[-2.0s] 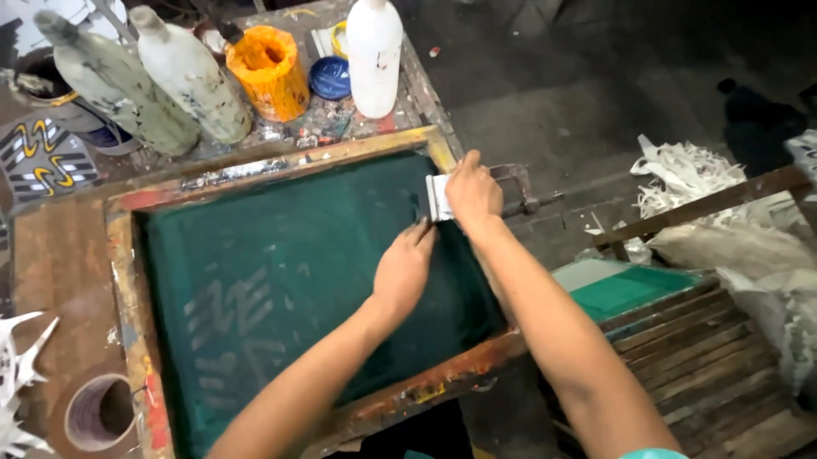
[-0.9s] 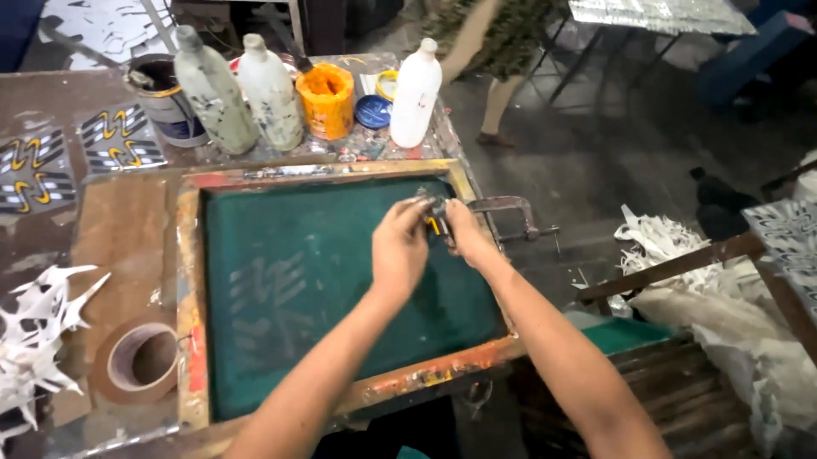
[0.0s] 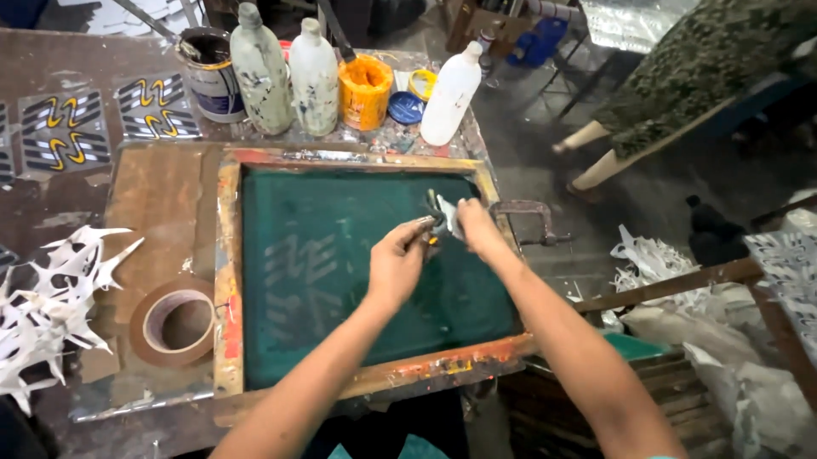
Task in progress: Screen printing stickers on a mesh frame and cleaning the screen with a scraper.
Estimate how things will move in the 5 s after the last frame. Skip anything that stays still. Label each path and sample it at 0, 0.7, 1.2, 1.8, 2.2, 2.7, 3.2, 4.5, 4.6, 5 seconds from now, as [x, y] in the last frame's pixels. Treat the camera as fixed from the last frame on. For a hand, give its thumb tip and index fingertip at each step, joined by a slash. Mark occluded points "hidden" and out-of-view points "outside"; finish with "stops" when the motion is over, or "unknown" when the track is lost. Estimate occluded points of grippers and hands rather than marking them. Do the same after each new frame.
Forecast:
metal scraper with dark rubber blade: [449, 217] [482, 215] [491, 217] [506, 220] [455, 227] [419, 224] [396, 234] [378, 241] [373, 234] [348, 257]
dark ink-soaked wad: [431, 227] outside outside hidden hidden hidden hidden hidden hidden hidden
bunch of white fabric scraps: [54, 306] [54, 306] [54, 306] [106, 262] [147, 276] [196, 214] [359, 237] [340, 263] [322, 251] [285, 252]
left hand: [423, 234]/[430, 220] outside outside [57, 264]/[63, 252] [120, 298]/[115, 274] [174, 249]/[162, 207] [367, 260]/[360, 226] [349, 271]/[344, 255] [336, 267]/[328, 260] [286, 245]/[297, 253]
right hand: [460, 202]/[461, 215] [489, 201]/[503, 191] unknown

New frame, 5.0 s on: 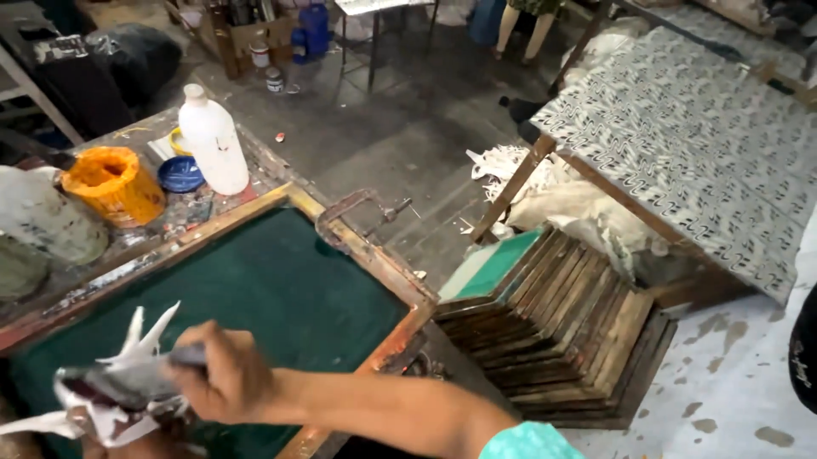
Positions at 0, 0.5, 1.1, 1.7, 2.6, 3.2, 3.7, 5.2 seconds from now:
metal scraper with dark rubber blade: [143, 377] [223, 352] [217, 367] [36, 332] outside [104, 368] [96, 317] [181, 356]
bunch of white fabric scraps: [112, 402] [170, 379] outside outside outside outside outside outside
left hand: [84, 407]/[116, 399] [160, 411]/[166, 389] outside outside outside outside outside outside
right hand: [169, 365]/[186, 349] [212, 313]/[221, 312] [208, 351]/[203, 351] [55, 336]/[22, 329] outside [107, 344]/[96, 335] [117, 318]/[91, 316] [211, 343]/[187, 346]

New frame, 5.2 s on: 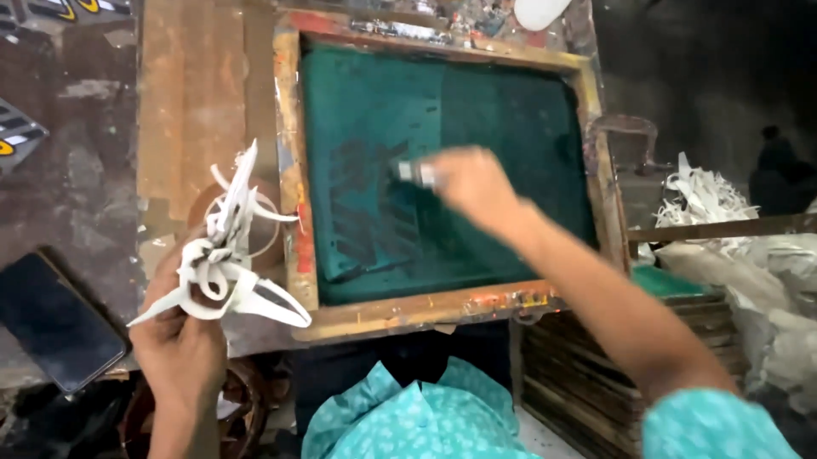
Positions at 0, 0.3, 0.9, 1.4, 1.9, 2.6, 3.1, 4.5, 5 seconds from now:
metal scraper with dark rubber blade: [414, 172] [447, 257] [481, 102] [450, 227] [517, 211] [471, 121] [510, 172] [539, 270] [536, 105]
bunch of white fabric scraps: [220, 261] [315, 271] [397, 262] [277, 270] [472, 227] [307, 287] [312, 266] [316, 255] [231, 293]
left hand: [212, 273]/[202, 238] [303, 278]/[299, 237] [375, 304]/[378, 262] [269, 282]/[262, 240] [428, 248]/[468, 211] [292, 301]/[292, 260] [295, 272]/[293, 236] [300, 257]/[297, 225] [197, 280]/[209, 263]
right hand: [442, 183]/[424, 169] [464, 274]/[453, 260] [495, 111]/[490, 88] [476, 235]/[460, 220] [537, 206]/[517, 189] [489, 140]/[477, 125] [524, 191]/[515, 170] [556, 277]/[545, 259] [553, 123]/[537, 102]

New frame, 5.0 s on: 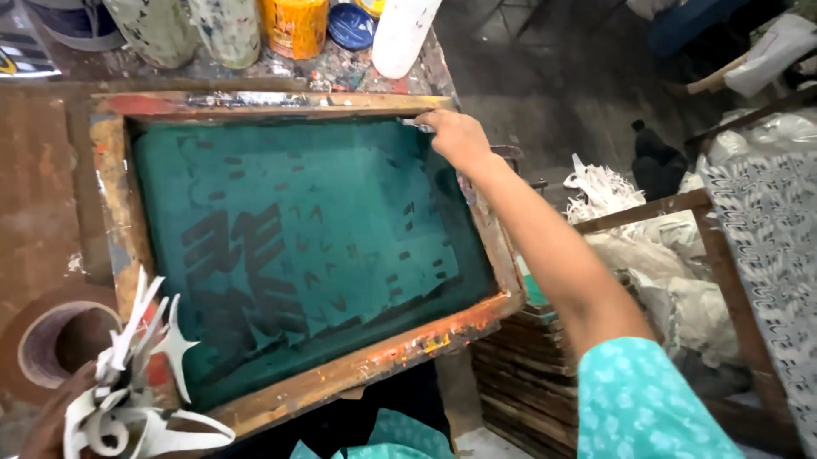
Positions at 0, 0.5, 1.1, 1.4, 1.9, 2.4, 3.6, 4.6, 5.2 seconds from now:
metal scraper with dark rubber blade: [419, 125] [472, 270] [250, 389] [356, 344] [396, 266] [450, 206] [496, 265] [546, 266] [538, 253]
bunch of white fabric scraps: [134, 389] [112, 421] outside outside [328, 272] [340, 274] [362, 332] [262, 226] [314, 281]
right hand: [439, 139]/[420, 121] [491, 290]/[471, 263] [295, 398]/[249, 390] [385, 367]/[355, 360] [415, 246]/[394, 235] [476, 199]/[465, 182] [520, 259]/[516, 246] [567, 266]/[566, 247] [560, 257]/[553, 238]

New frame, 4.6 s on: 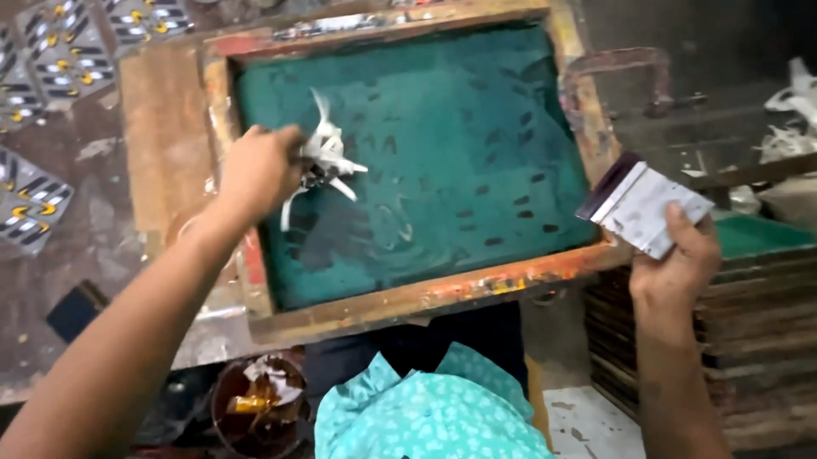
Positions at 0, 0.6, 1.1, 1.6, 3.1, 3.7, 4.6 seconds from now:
metal scraper with dark rubber blade: [645, 208] [631, 190] [639, 196] [682, 220] [570, 201] [546, 191] [470, 140]
bunch of white fabric scraps: [325, 156] [373, 207] [354, 170] [524, 45] [285, 205] [412, 222] [152, 161]
left hand: [314, 171]/[313, 149] [337, 201]/[349, 189] [338, 184]/[340, 168] [520, 78]/[517, 47] [284, 234]/[286, 218] [404, 220]/[417, 198] [150, 168]/[144, 150]
right hand: [675, 208]/[680, 183] [660, 195]/[658, 170] [665, 201]/[669, 178] [719, 224]/[728, 197] [604, 197]/[602, 178] [573, 174]/[570, 159] [503, 131]/[497, 112]

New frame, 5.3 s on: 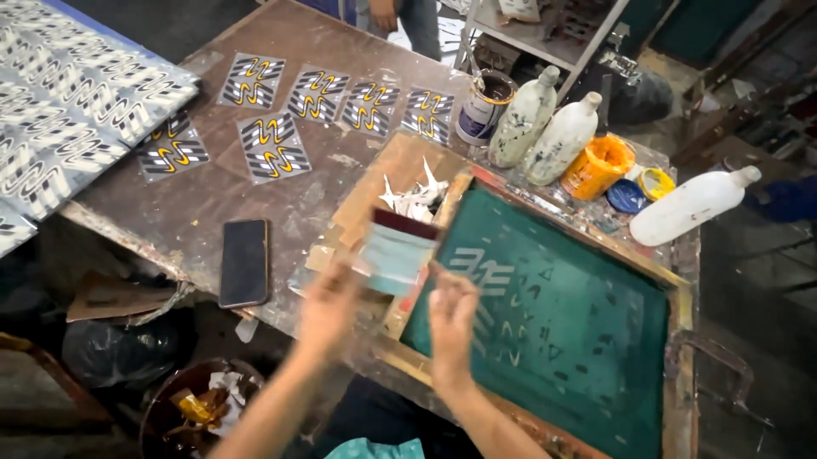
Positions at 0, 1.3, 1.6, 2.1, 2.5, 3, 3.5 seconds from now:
wooden screen frame with green mesh: [543, 312] outside outside outside outside outside outside
metal scraper with dark rubber blade: [397, 251] outside outside outside outside outside outside
left hand: [362, 275]/[365, 266] outside outside outside outside outside outside
right hand: [429, 301]/[437, 286] outside outside outside outside outside outside

